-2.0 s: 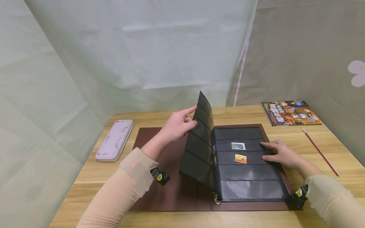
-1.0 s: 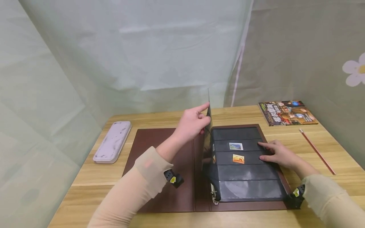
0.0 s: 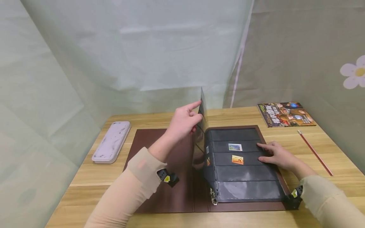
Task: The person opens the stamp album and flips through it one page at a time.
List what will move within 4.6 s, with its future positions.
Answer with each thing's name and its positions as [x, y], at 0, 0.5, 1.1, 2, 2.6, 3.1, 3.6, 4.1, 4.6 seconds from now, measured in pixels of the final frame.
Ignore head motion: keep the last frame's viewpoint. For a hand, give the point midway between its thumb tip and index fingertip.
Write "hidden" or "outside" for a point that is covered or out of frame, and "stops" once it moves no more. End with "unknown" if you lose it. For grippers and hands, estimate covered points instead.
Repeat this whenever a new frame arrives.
black stamp album page: [201, 146] [198, 146] [196, 146] [189, 150] [184, 152] [182, 154] [179, 157] [177, 160] [177, 162]
left hand: [195, 108] [190, 108] [184, 109] [172, 114] [162, 118] [156, 123] [151, 130] [149, 140] [149, 149]

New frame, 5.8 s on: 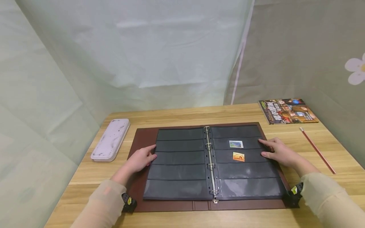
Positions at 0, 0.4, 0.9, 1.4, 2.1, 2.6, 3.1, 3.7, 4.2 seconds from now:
right hand: [254, 147] [254, 146] [254, 147] [254, 147] [256, 146] [258, 144] [260, 143] [262, 145] [263, 143]

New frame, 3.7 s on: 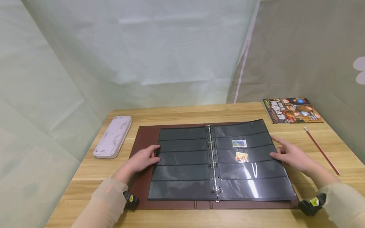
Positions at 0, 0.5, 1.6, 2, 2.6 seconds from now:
black stamp album page: [248, 159] [249, 158] [251, 155] [250, 153] [251, 152]
right hand: [265, 144] [266, 143] [267, 134] [266, 131] [267, 127]

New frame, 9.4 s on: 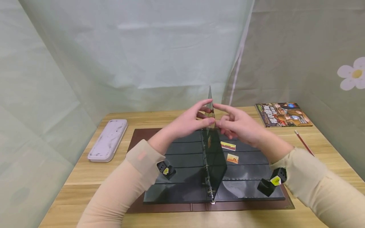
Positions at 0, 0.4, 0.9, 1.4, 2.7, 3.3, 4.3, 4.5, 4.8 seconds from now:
black stamp album page: [214, 146] [212, 146] [207, 146] [205, 147] [202, 148] [200, 150] [191, 151] [190, 151] [194, 149]
left hand: [208, 109] [209, 109] [205, 109] [203, 110] [198, 112] [196, 113] [182, 115] stops
right hand: [208, 113] [207, 115] [207, 115] [220, 117] [244, 135] [247, 145] [249, 150] stops

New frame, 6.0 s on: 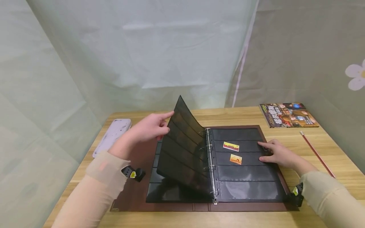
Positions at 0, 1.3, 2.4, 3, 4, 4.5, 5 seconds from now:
black stamp album page: [184, 151] [179, 157] [178, 162] [179, 163] stops
left hand: [166, 120] [151, 133] [148, 150] [149, 154] [151, 156] stops

